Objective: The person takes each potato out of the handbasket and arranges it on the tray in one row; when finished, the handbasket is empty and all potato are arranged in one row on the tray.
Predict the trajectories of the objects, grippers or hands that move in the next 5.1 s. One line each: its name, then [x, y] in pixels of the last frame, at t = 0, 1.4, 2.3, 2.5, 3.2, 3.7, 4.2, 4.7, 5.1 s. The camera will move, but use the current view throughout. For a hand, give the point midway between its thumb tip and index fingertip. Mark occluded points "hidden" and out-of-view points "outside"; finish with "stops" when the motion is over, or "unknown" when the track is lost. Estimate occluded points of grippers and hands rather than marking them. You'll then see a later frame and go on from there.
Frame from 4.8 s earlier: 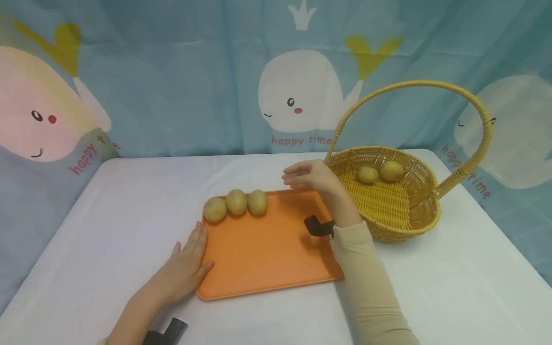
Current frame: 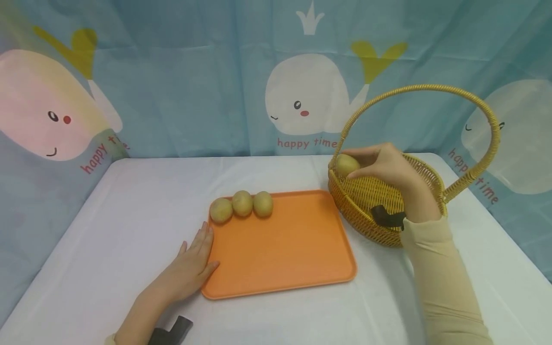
small yellow-brown potato: [347, 166] [286, 191] [285, 201] [286, 201] [283, 201] stops
right hand: [340, 165] [278, 191] [283, 196] stops

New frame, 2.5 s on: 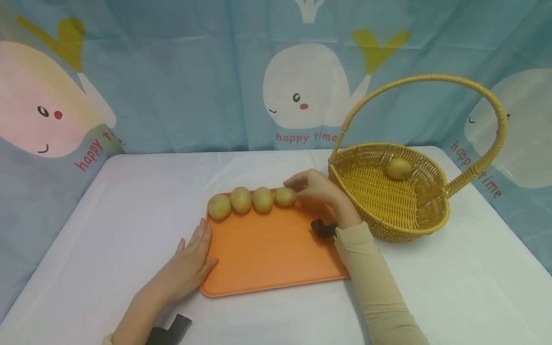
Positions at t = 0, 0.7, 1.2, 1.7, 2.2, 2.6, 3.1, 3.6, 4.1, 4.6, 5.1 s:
right hand: [284, 193] [284, 197] [285, 195] [283, 196] [283, 195] [284, 193] [284, 190] [290, 175] [328, 152] [374, 146] [391, 144]

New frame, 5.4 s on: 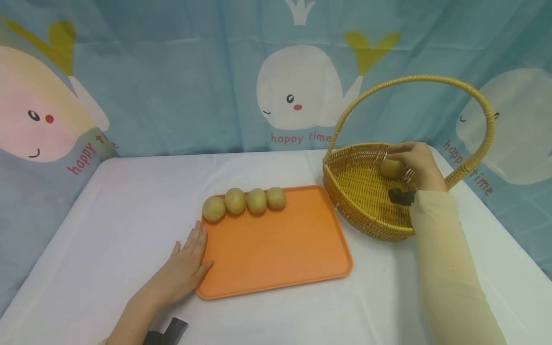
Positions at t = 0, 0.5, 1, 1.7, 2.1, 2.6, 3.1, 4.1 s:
oval yellow-brown potato: [392, 168] [390, 168] [388, 168] [386, 169] [385, 169] [380, 153] [359, 149] [303, 180]
right hand: [386, 150] [387, 158] [386, 159] [378, 167] [375, 167] [369, 152] [347, 148] [292, 179]

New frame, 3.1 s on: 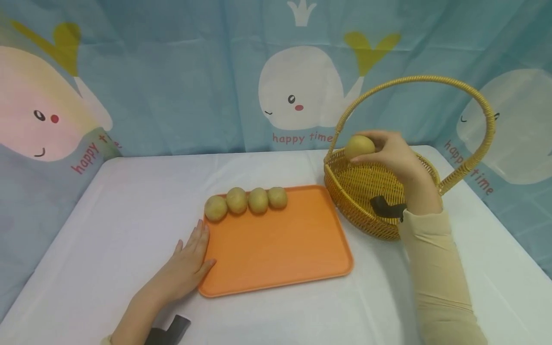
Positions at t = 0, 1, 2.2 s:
oval yellow-brown potato: [360, 149] [304, 179] [297, 194]
right hand: [348, 148] [293, 178] [290, 190]

